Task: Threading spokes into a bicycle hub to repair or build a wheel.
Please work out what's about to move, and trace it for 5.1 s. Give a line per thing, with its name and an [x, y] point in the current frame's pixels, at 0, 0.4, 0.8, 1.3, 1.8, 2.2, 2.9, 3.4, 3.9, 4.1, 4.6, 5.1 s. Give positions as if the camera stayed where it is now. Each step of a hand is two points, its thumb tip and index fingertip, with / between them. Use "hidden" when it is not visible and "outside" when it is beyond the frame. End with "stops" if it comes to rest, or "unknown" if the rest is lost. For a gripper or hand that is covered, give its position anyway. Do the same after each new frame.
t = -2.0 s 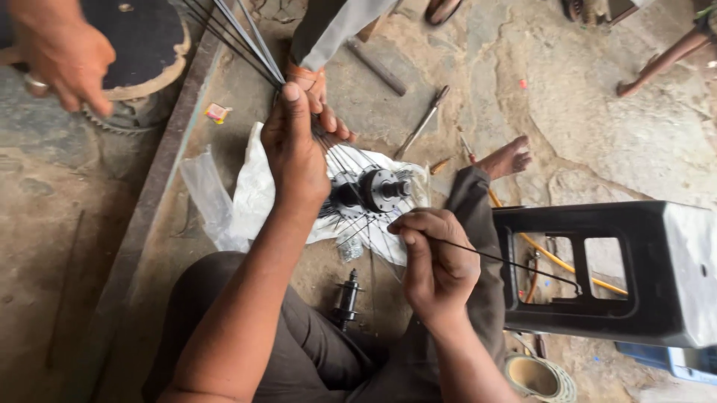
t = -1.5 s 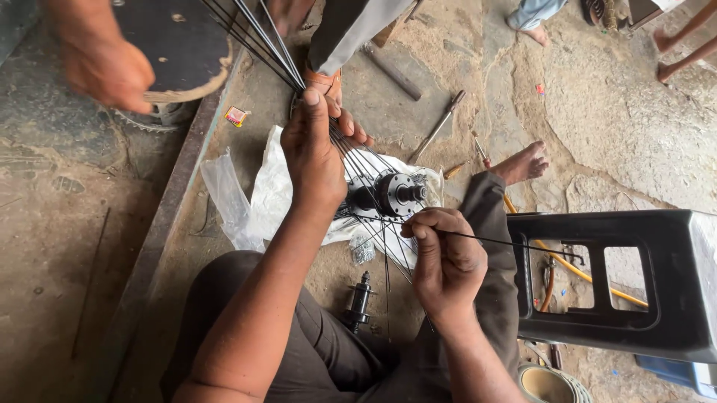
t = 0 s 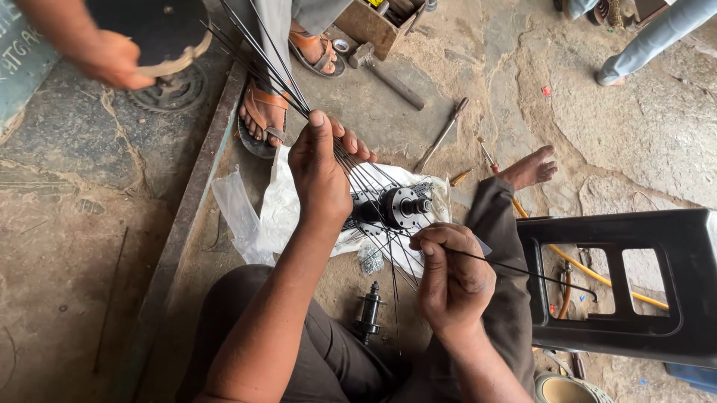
black bicycle hub with threaded spokes: [388, 208] [384, 208] [389, 218] [385, 244] [362, 220] [388, 207] [476, 324] [486, 319] [464, 325] [398, 300] [369, 258] [321, 268]
left hand: [318, 117]/[340, 138] [315, 116]/[337, 136] [317, 118]/[340, 139] [343, 129]/[364, 156] [289, 118]/[319, 144] [251, 134]/[269, 144] [564, 295]/[575, 200] [588, 232]/[588, 201] [503, 168]/[503, 138] [379, 142]/[388, 127] [354, 112]/[356, 127] [231, 159]/[265, 164]
right hand: [425, 239]/[425, 235] [382, 256]/[452, 189] [454, 217]/[443, 182] [418, 229]/[381, 242] [379, 325]/[358, 307] [512, 231]/[517, 217] [581, 229]/[586, 222] outside [414, 290]/[363, 351] [460, 356]/[386, 341] [378, 357]/[364, 344] [406, 350]/[396, 335]

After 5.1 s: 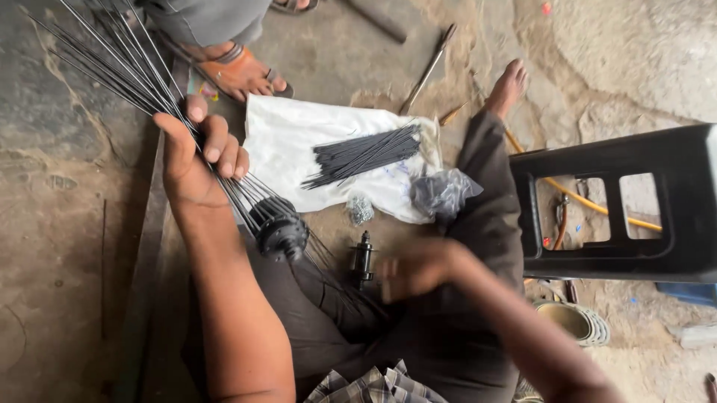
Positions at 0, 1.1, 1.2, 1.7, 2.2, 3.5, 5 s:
black bicycle hub with threaded spokes: [278, 228] [261, 232] [261, 229] [267, 221] [278, 212] [285, 195] [296, 203]
few black spokes: hidden [396, 169] [403, 165] [416, 158] [541, 122] [431, 205] [363, 196]
left hand: [152, 129]/[198, 128] [129, 129]/[168, 134] [127, 124]/[167, 130] [137, 117]/[175, 129] [151, 108]/[185, 118] [149, 106]/[184, 115] [167, 107]/[199, 117]
right hand: [389, 290]/[380, 277] [403, 156]/[397, 160] [405, 156]/[402, 158] [411, 154]/[409, 151] [499, 118]/[496, 116] [373, 209]/[379, 199] [341, 225]/[337, 205]

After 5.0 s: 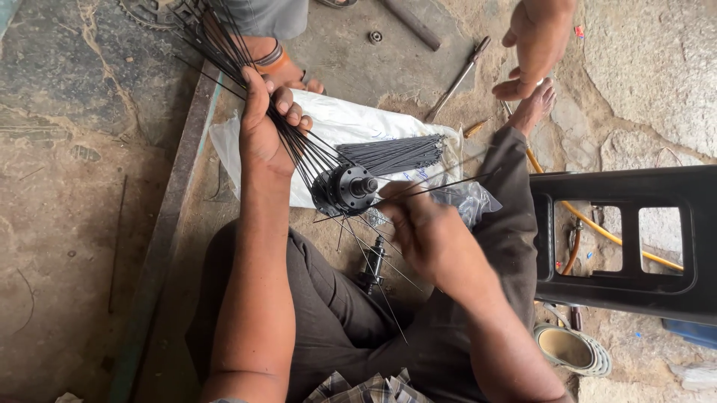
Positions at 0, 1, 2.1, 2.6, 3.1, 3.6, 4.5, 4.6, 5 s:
black bicycle hub with threaded spokes: [346, 189] [342, 203] [328, 213] [318, 207] [318, 203] [326, 199] [324, 195] [324, 192] [307, 206]
few black spokes: [420, 193] [471, 226] hidden hidden hidden hidden hidden hidden hidden
few black spokes: hidden hidden hidden [404, 184] [469, 185] [511, 224] [428, 198] [493, 196] [482, 219]
left hand: [243, 77]/[268, 92] [247, 74]/[276, 86] [221, 73]/[259, 90] [205, 75]/[243, 91] [210, 73]/[245, 88] [219, 71]/[251, 84] [213, 71]/[245, 87] [213, 71]/[245, 87] [207, 71]/[243, 92]
right hand: [393, 217]/[392, 197] [696, 314]/[650, 278] [404, 148]/[411, 165] [420, 154]/[416, 160] [476, 163]/[466, 166] [465, 218]/[485, 217] [409, 212]/[415, 171] [455, 196]/[460, 178] [415, 209]/[430, 205]

